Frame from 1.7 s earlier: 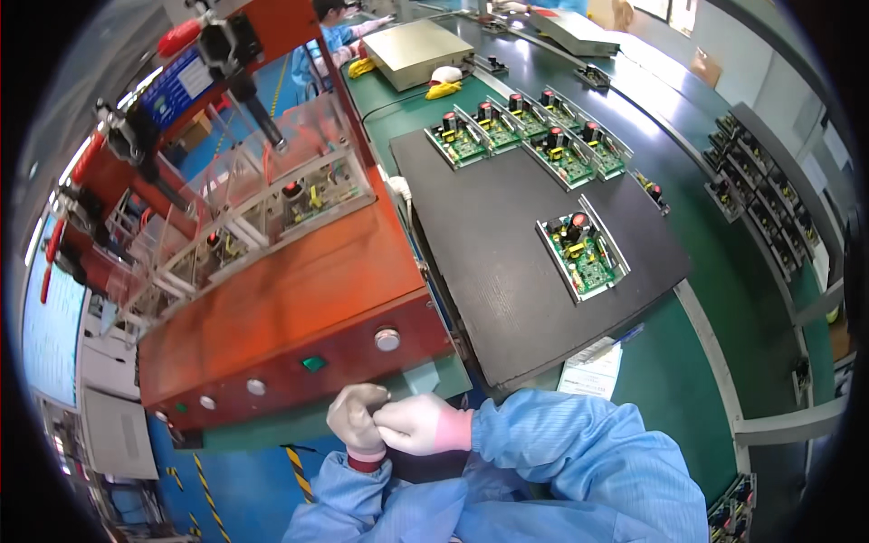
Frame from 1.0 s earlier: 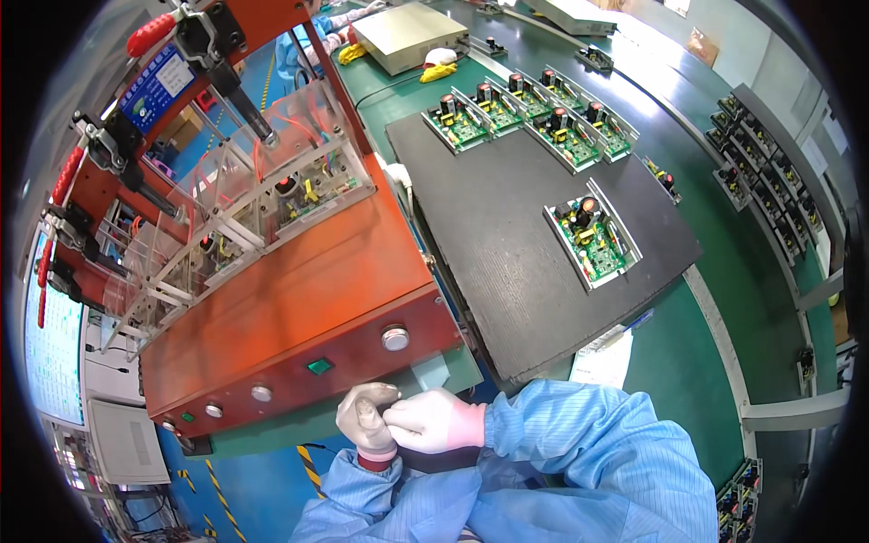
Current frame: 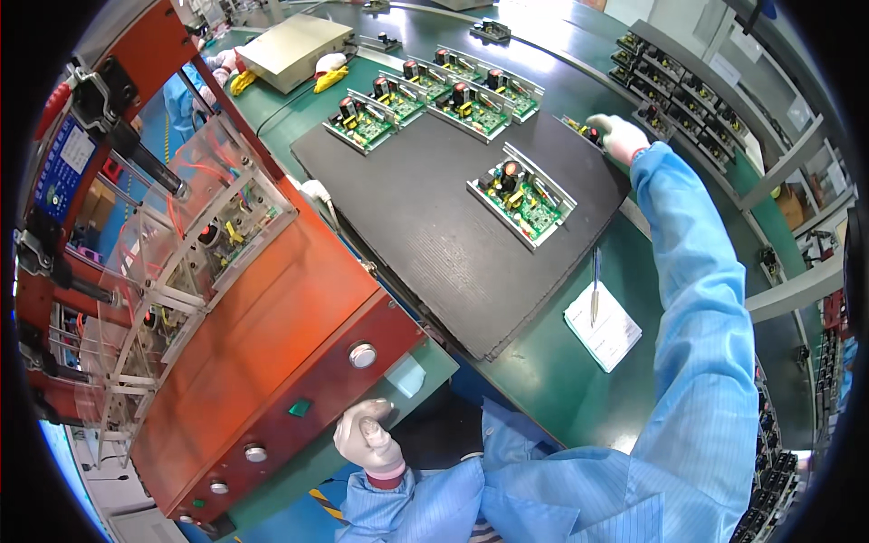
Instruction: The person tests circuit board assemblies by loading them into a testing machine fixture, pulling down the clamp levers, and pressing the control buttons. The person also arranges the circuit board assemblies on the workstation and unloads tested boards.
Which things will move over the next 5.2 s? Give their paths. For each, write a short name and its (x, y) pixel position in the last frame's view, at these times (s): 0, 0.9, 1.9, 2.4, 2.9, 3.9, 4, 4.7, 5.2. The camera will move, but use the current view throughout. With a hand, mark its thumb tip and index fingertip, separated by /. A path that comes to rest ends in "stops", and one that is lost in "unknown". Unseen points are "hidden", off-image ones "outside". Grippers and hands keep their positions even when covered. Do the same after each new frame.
circuit board assembly in metal frame: (585, 132) (628, 144) (672, 144) stops
circuit board assembly in metal frame: (521, 198) (521, 198) (509, 203) (407, 170) (409, 152) (401, 160) stops
left hand: (368, 417)/(385, 410) (378, 410)/(394, 405) (389, 409)/(398, 406) (393, 415)/(403, 412) (392, 415)/(402, 412) (363, 414)/(369, 407) (372, 433)/(366, 425) (357, 446)/(344, 436) (357, 450)/(343, 440)
right hand: (606, 138)/(593, 126) (621, 119)/(644, 128) (529, 201)/(539, 147) (435, 173)/(437, 115) (431, 156)/(438, 103) (394, 489)/(373, 485) (395, 483)/(374, 480) (405, 468)/(388, 471) (408, 466)/(391, 471)

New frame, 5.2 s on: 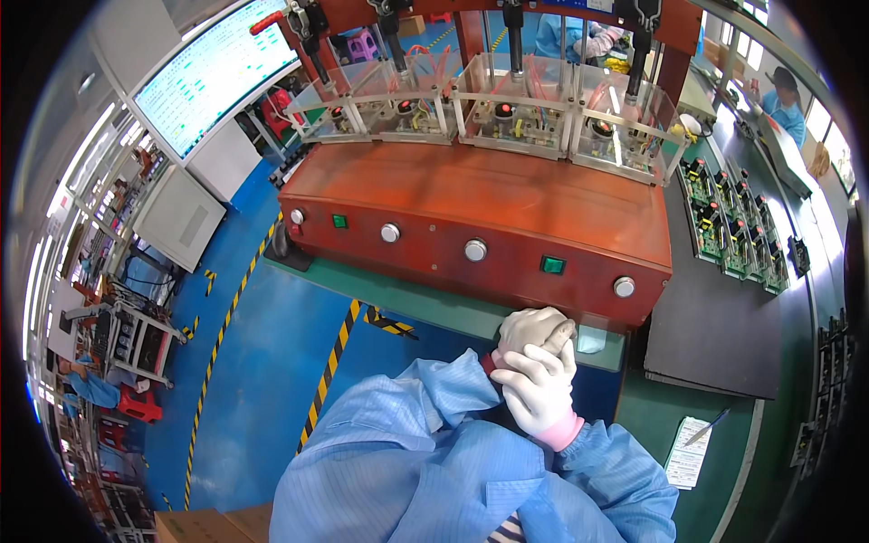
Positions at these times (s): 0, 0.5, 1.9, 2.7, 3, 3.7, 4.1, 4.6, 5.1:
left hand: (508, 337)/(518, 319) (550, 332)/(538, 320) (553, 323)/(554, 334) (550, 325)/(554, 335) (522, 323)/(511, 320) (558, 325)/(556, 317) (551, 327)/(556, 310) (557, 356)/(562, 340) (568, 350)/(553, 351)
right hand: (508, 388)/(497, 376) (497, 384)/(490, 366) (491, 386)/(483, 365) (493, 386)/(484, 366) (496, 390)/(489, 374) (503, 389)/(492, 378) (505, 390)/(492, 380) (495, 389)/(488, 373) (493, 388)/(486, 372)

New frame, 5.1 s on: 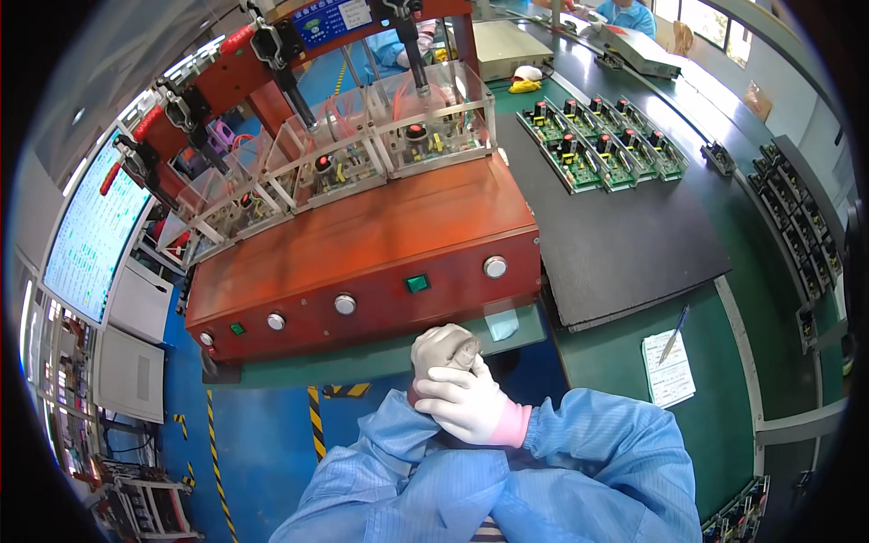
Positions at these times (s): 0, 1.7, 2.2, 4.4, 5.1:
left hand: (482, 346)/(473, 353) (482, 349)/(472, 352) (480, 346)/(471, 348) (434, 368)/(470, 338) (435, 370)/(467, 341)

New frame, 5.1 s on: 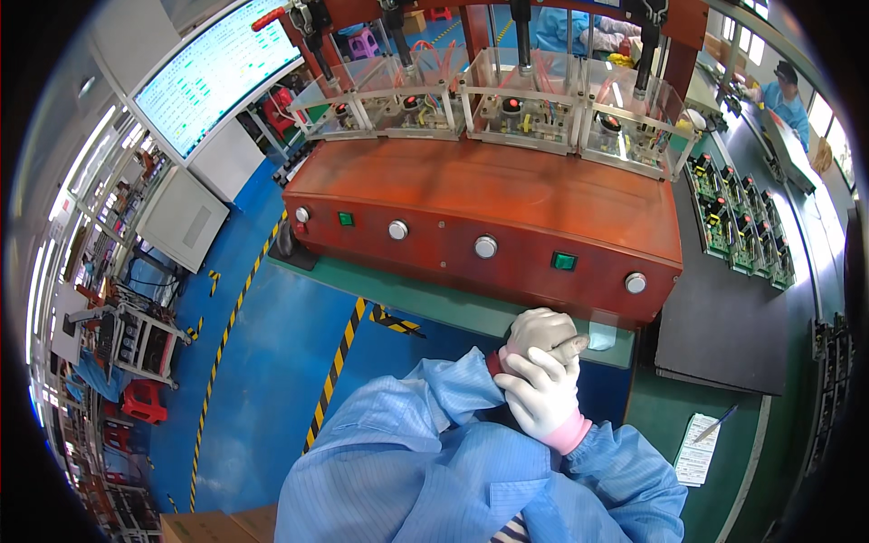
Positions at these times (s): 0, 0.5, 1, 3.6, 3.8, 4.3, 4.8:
left hand: (517, 347)/(576, 336) (517, 344)/(575, 336) (516, 347)/(571, 337) (548, 341)/(536, 342) (543, 341)/(535, 341) (530, 337)/(525, 339) (552, 279)/(551, 240)

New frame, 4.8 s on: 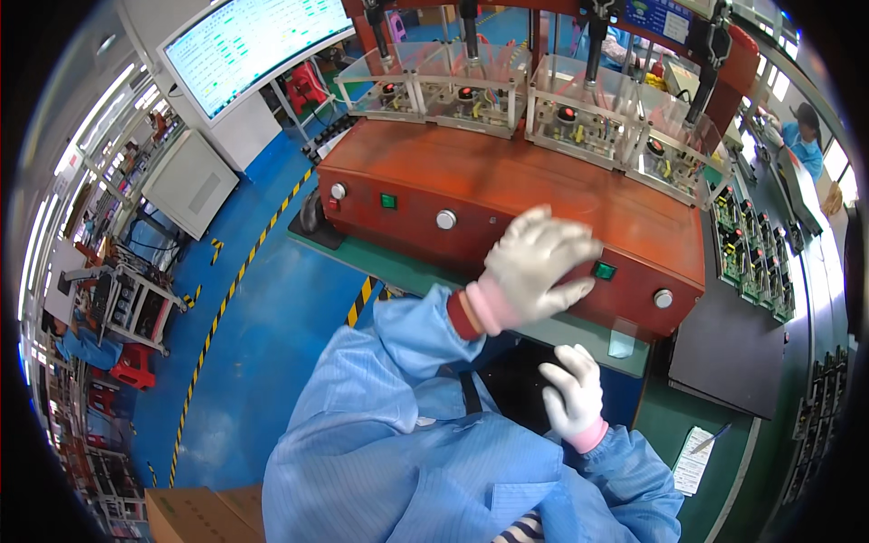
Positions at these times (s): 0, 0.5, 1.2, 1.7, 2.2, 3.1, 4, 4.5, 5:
circuit board assembly in metal frame: (730, 258) (730, 258) (730, 258) (730, 258) (730, 258) (730, 258) (644, 206) (653, 179) (642, 178)
circuit board assembly in metal frame: (668, 166) (668, 166) (668, 166) (658, 170) (659, 215) (740, 346) (740, 346) (740, 346) hidden
left hand: (587, 286)/(591, 249) (580, 266)/(596, 205) (580, 259)/(593, 209) (636, 243)/(645, 202) (643, 290)/(648, 252) (630, 375)/(674, 349) (641, 301)/(663, 246) (662, 247)/(663, 197) (656, 250)/(658, 199)
right hand: (537, 392)/(535, 374) (538, 385)/(528, 370) (688, 142)/(712, 95) (735, 31)/(744, 16) (736, 140)/(731, 119) (748, 291)/(748, 299) (690, 198)/(686, 193) unknown

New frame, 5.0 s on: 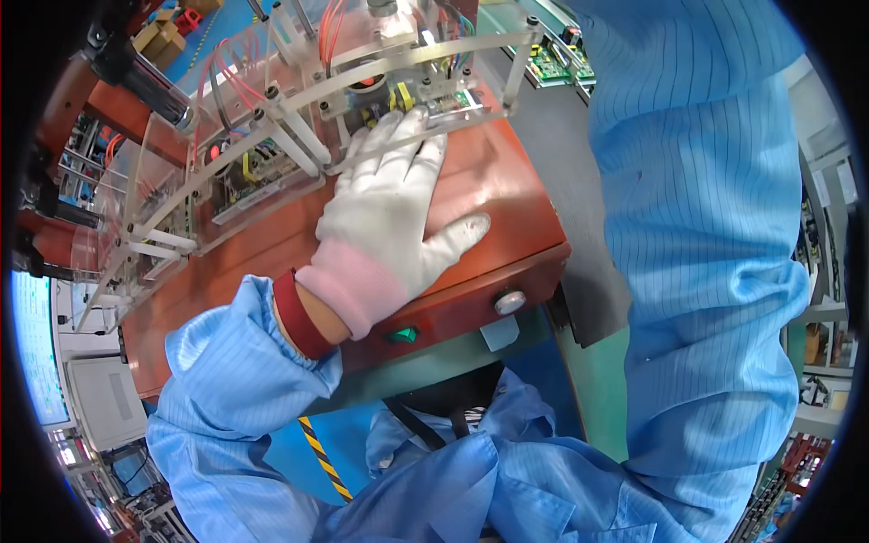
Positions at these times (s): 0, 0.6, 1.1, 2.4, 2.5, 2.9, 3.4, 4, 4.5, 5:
circuit board assembly in metal frame: (401, 103) (405, 103) (400, 99) (415, 92) (411, 96) (409, 98) (390, 85) (401, 107) stops
clear acrylic fixture cover: hidden (404, 70) (401, 67) (402, 55) (399, 58) (412, 61) (398, 51) stops
left hand: (469, 212)/(433, 131) (468, 212)/(431, 133) (466, 205)/(426, 129) (475, 208)/(440, 124) (470, 208)/(435, 125) (474, 209)/(434, 126) (471, 206)/(432, 125) (491, 264)/(463, 177) (463, 345)/(452, 274) (426, 375)/(424, 350)

